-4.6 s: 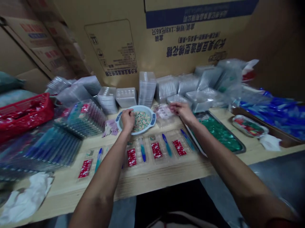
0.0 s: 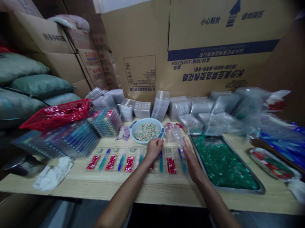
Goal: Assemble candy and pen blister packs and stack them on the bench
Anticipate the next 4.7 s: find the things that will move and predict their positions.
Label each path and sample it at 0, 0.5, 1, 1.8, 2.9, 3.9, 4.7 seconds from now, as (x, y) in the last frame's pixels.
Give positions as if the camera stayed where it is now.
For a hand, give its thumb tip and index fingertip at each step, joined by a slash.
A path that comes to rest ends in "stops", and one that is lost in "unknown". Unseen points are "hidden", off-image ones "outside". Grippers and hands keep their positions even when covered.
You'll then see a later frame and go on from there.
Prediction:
thin stack of clear blister lids: (177, 137) (182, 134) (182, 136) (177, 140) (170, 139) (162, 143) (161, 139)
left hand: (163, 139)/(165, 144) (185, 140)/(183, 140) (186, 141)/(184, 142) (182, 148)/(180, 148) (175, 148)/(173, 148) (164, 151)/(165, 151) (118, 151)/(114, 154)
right hand: (184, 147)/(184, 136) (185, 147)/(182, 137) (183, 149)/(182, 138) (181, 155)/(178, 141) (172, 154)/(170, 142) (165, 156)/(163, 144) (164, 157)/(165, 142)

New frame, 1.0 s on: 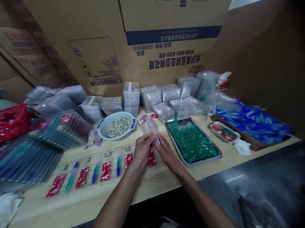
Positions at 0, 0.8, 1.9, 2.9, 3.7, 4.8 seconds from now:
thin stack of clear blister lids: (153, 131) (148, 137) (141, 138) (132, 144) (131, 141) (120, 154)
clear plastic blister lid: hidden hidden hidden hidden (92, 162) (84, 163)
left hand: (158, 135)/(157, 136) (153, 145)/(152, 144) (146, 147)/(146, 146) (136, 153)/(138, 151) (84, 167)/(81, 172) (124, 162)/(127, 159)
right hand: (156, 144)/(156, 132) (153, 152)/(151, 136) (145, 153)/(144, 139) (139, 157)/(137, 143) (138, 159)/(138, 141) (127, 165)/(126, 150)

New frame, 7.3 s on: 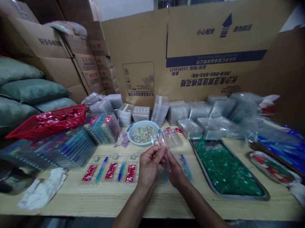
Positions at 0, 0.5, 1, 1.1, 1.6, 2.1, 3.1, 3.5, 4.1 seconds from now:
thin stack of clear blister lids: (161, 147) (163, 150) (174, 136) (174, 135) stops
thick stack of clear blister lids: (190, 128) (190, 128) (190, 128) (190, 128) (190, 128) (190, 128) (189, 123) (183, 127) (191, 127)
clear plastic blister lid: hidden hidden (123, 157) (114, 166) hidden hidden hidden hidden hidden
left hand: (166, 149)/(166, 150) (166, 150)/(165, 150) (117, 154)/(113, 153) (106, 159)/(104, 158) (156, 152)/(159, 151) (170, 163)/(171, 160) (184, 122)/(183, 125) (185, 124)/(181, 122) (197, 125)/(192, 125)

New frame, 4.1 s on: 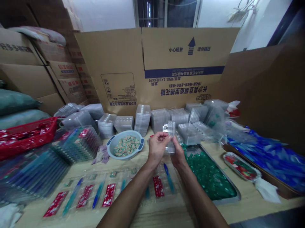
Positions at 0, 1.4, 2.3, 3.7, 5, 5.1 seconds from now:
thick stack of clear blister lids: (169, 137) (152, 143) (148, 145) (169, 137) (172, 139) (172, 139)
clear plastic blister lid: hidden hidden hidden (133, 142) (81, 194) (85, 195)
clear plastic blister lid: hidden hidden hidden hidden (165, 157) (173, 161)
left hand: (172, 136)/(169, 135) (153, 142)/(153, 140) (151, 143)/(150, 143) (136, 142)/(134, 145) (66, 196)/(66, 185) (85, 190)/(86, 179)
right hand: (173, 137)/(167, 133) (155, 142)/(152, 142) (150, 146)/(147, 143) (158, 132)/(158, 126) (173, 160)/(168, 153) (178, 158)/(172, 150)

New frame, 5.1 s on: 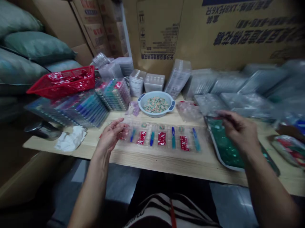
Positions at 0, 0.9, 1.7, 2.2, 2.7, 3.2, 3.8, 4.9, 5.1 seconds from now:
thick stack of clear blister lids: (211, 104) (211, 104) (209, 98) (205, 99) (216, 97) (210, 98) (203, 100) (217, 99) (217, 99)
clear plastic blister lid: (125, 130) (179, 113) hidden hidden hidden hidden hidden hidden hidden
clear plastic blister lid: (212, 122) (208, 129) hidden hidden hidden hidden hidden hidden hidden
clear plastic blister lid: hidden hidden hidden hidden hidden hidden hidden (204, 129) (212, 131)
left hand: (125, 126)/(124, 120) (172, 107)/(171, 107) (166, 116)/(168, 113) (203, 108)/(203, 109) (219, 91)/(212, 93) (222, 92)/(215, 94) (217, 96)/(212, 100) (193, 124)/(189, 122) (217, 133)/(204, 122)
right hand: (221, 120)/(214, 111) (219, 117)/(217, 107) (209, 97)/(213, 92) (202, 99)/(206, 96) (219, 87)/(203, 91) (223, 86)/(206, 90) (209, 93)/(197, 93) (218, 127)/(216, 117) (209, 150)/(200, 134)

